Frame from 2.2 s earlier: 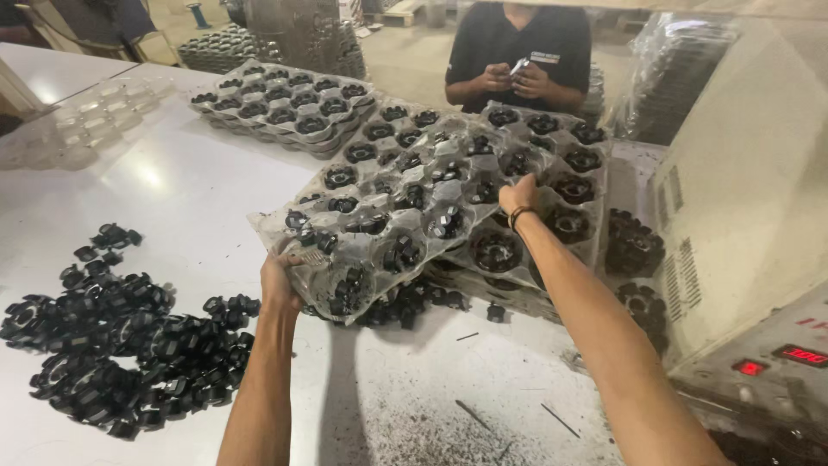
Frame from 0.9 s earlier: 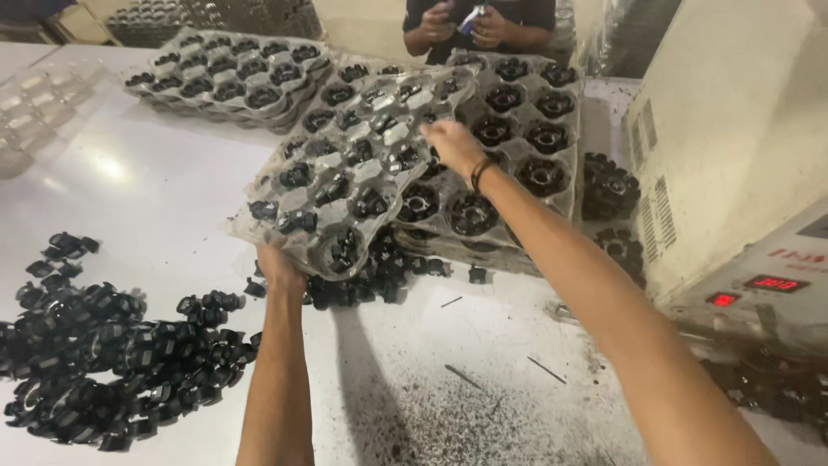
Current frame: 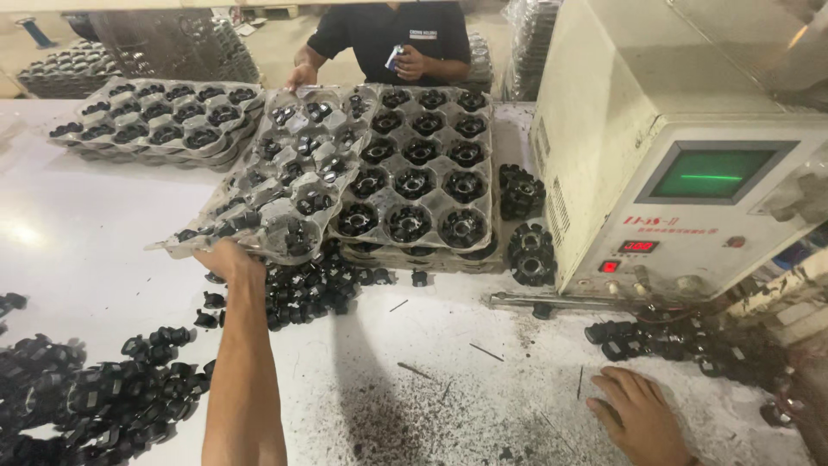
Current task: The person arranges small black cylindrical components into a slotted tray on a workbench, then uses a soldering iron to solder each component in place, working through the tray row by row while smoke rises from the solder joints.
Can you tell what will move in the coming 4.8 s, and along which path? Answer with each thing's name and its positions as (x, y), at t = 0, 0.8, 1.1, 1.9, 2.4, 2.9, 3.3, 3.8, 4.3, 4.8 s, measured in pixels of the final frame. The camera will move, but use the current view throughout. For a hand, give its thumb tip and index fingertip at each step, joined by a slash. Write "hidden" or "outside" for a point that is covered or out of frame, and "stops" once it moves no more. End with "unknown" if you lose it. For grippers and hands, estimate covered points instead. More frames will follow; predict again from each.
small pile of black components: (686, 347) (686, 347) (686, 347) (698, 350) (692, 371) (678, 373) (685, 371) (683, 391) (654, 418) (665, 403)
left hand: (224, 226)/(182, 213) (434, 321)/(428, 299) (595, 347)/(565, 302) (677, 374)/(660, 322) (683, 362)/(674, 322) (680, 364)/(670, 323) (690, 355)/(679, 312) (714, 373)/(688, 313) (503, 378)/(481, 330) (298, 286)/(255, 270)
right hand: (592, 405)/(597, 378) (714, 368)/(746, 337) (771, 420)/(787, 385) (742, 383)/(751, 350) (772, 353)/(766, 347) outside outside (677, 343)/(680, 311) (667, 433)/(659, 376) (407, 317)/(414, 273)

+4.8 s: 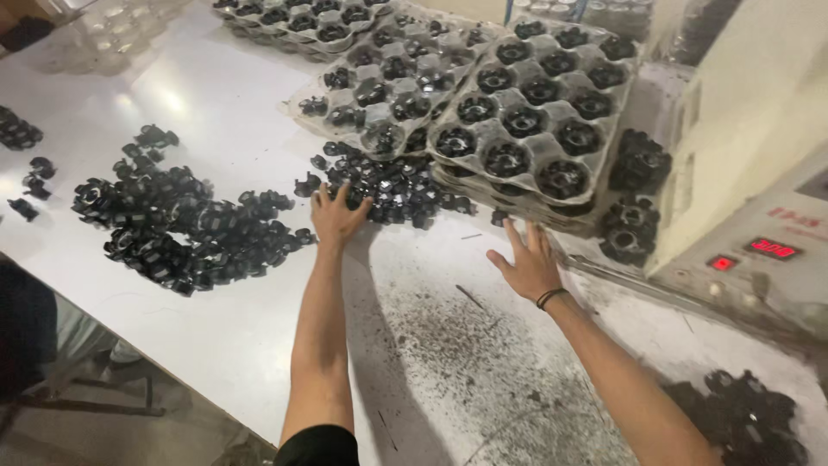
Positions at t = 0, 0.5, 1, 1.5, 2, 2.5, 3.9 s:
large pile of black components: (391, 188) (403, 204) (401, 223) (411, 240) (414, 257) (453, 304) (804, 447)
left hand: (386, 186)/(352, 161) (346, 139)/(316, 119) (376, 165)/(374, 152) (418, 200)/(423, 182) (403, 234)/(373, 206) (448, 269)/(423, 246) (672, 442)/(667, 374)
right hand: (477, 247)/(497, 209) (460, 256)/(473, 220) (462, 256)/(486, 215) (450, 247)/(471, 204) (404, 232)/(420, 193) (433, 281)/(430, 235) outside

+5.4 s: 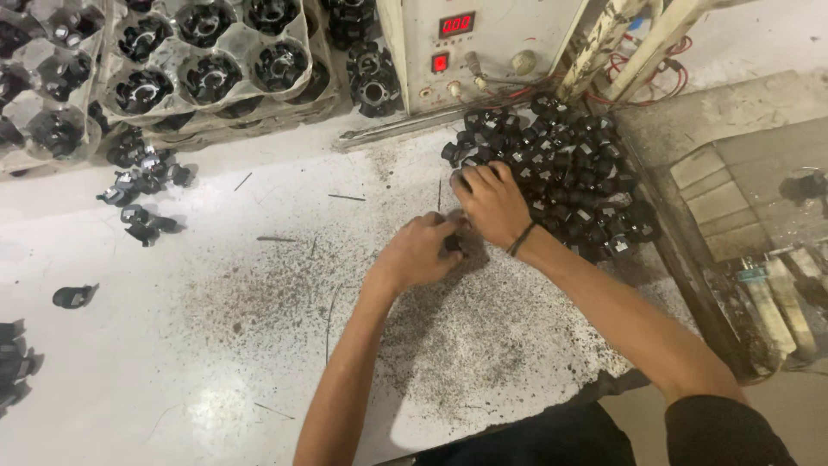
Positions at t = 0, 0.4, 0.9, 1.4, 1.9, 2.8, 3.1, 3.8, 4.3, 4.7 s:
left hand: (455, 253)/(458, 227) (454, 264)/(456, 237) (448, 264)/(460, 235) (455, 285)/(457, 241) (452, 270)/(463, 229) (457, 283)/(461, 221) (462, 301)/(466, 211) (459, 283)/(467, 241) (463, 290)/(465, 281) (465, 289)/(467, 280)
right hand: (468, 200)/(460, 181) (471, 222)/(453, 196) (491, 288)/(488, 280) (483, 218)/(470, 198) (460, 287)/(472, 291) (469, 303)/(475, 302) (517, 237)/(519, 228) (514, 258)/(499, 242) (495, 319)/(494, 299) (486, 318)/(484, 307)

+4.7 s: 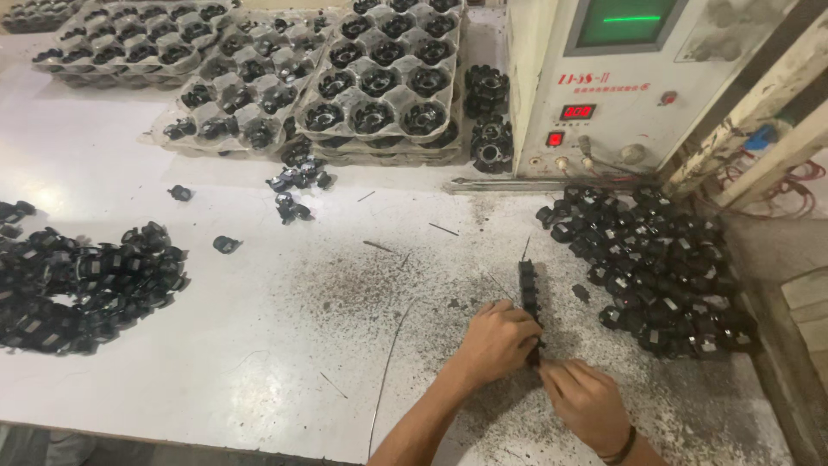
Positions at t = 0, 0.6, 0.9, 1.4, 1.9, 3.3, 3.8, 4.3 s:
row of black components: (530, 308) (533, 309) (532, 325) stops
left hand: (531, 342)/(534, 335) (529, 364)/(536, 350) (530, 359)/(530, 355) (531, 382)/(534, 369) (528, 385)/(532, 376) (516, 271)/(521, 261) (522, 257)/(529, 243) (522, 259)/(527, 244)
right hand: (544, 381)/(544, 369) (584, 350)/(581, 337) (545, 405)/(552, 399) (596, 362)/(607, 337) (534, 427)/(538, 417) (545, 263)/(554, 264) (562, 253)/(562, 228) (568, 283)/(554, 254)

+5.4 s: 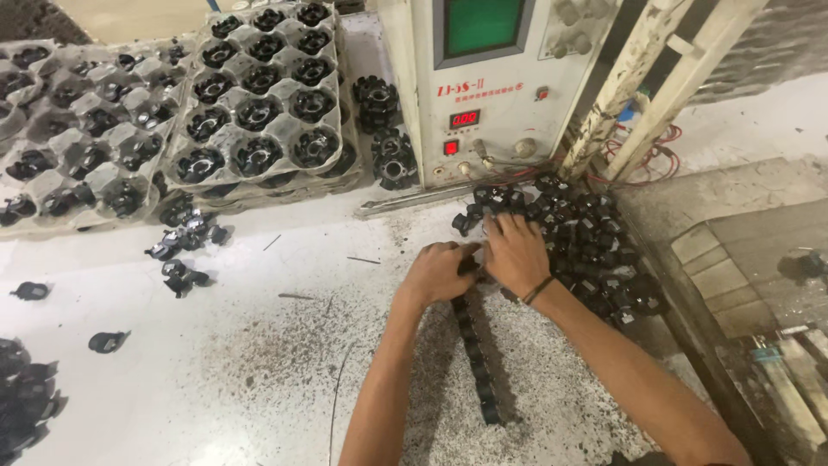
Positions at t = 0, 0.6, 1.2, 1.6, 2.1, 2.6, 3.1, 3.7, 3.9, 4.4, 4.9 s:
row of black components: (468, 263) (471, 272) (473, 272) (472, 279) (471, 280) (470, 279) (475, 287) (477, 290) (477, 295) (480, 295) (482, 302)
left hand: (470, 271)/(477, 248) (470, 282)/(480, 257) (476, 284)/(482, 257) (477, 300)/(483, 255) (476, 297)/(481, 261) (477, 301)/(480, 268) (484, 321)/(489, 265) (484, 320)/(489, 263) (483, 321)/(486, 266) (490, 335)/(487, 254) (494, 344)/(486, 256)
right hand: (491, 245)/(490, 221) (500, 306)/(503, 280) (492, 291)/(497, 285) (510, 311)/(505, 292) (513, 335)/(516, 331) (480, 253)/(488, 247) (507, 347)/(507, 330) (495, 340)/(504, 328) (495, 336)/(505, 336) (519, 273)/(509, 258) (534, 364)/(529, 351)

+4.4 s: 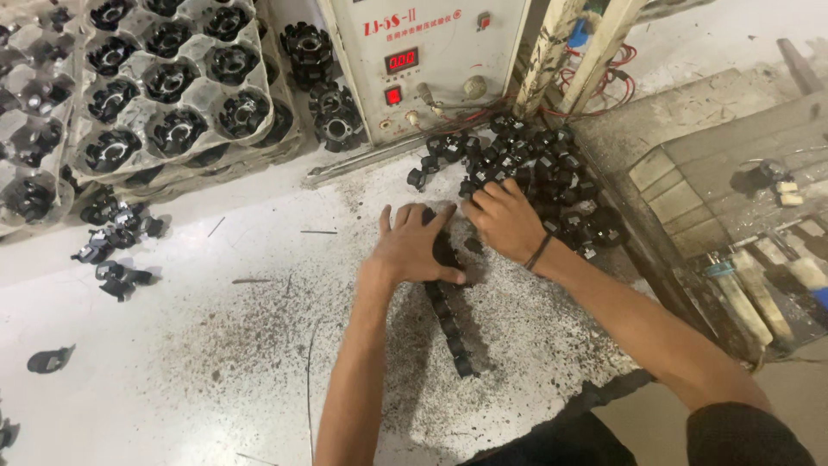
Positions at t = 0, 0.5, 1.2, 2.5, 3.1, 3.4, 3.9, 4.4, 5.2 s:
row of black components: (445, 249) (450, 251) (457, 262) (469, 273) (464, 277) (474, 279) (479, 283) (465, 279) (465, 279)
left hand: (459, 287)/(447, 206) (464, 295)/(447, 207) (468, 312)/(458, 211) (472, 319)/(475, 314) (485, 348)/(490, 330) (485, 347)/(489, 334) (477, 342)/(482, 334) (478, 312)/(473, 302) (437, 221)/(443, 198)
right hand: (482, 221)/(470, 207) (505, 309)/(499, 297) (507, 279)/(510, 270) (495, 341)/(497, 333) (532, 330)/(528, 306) (524, 381)/(521, 361) (506, 309)/(517, 299) (518, 285)/(508, 261) (476, 213)/(473, 194)

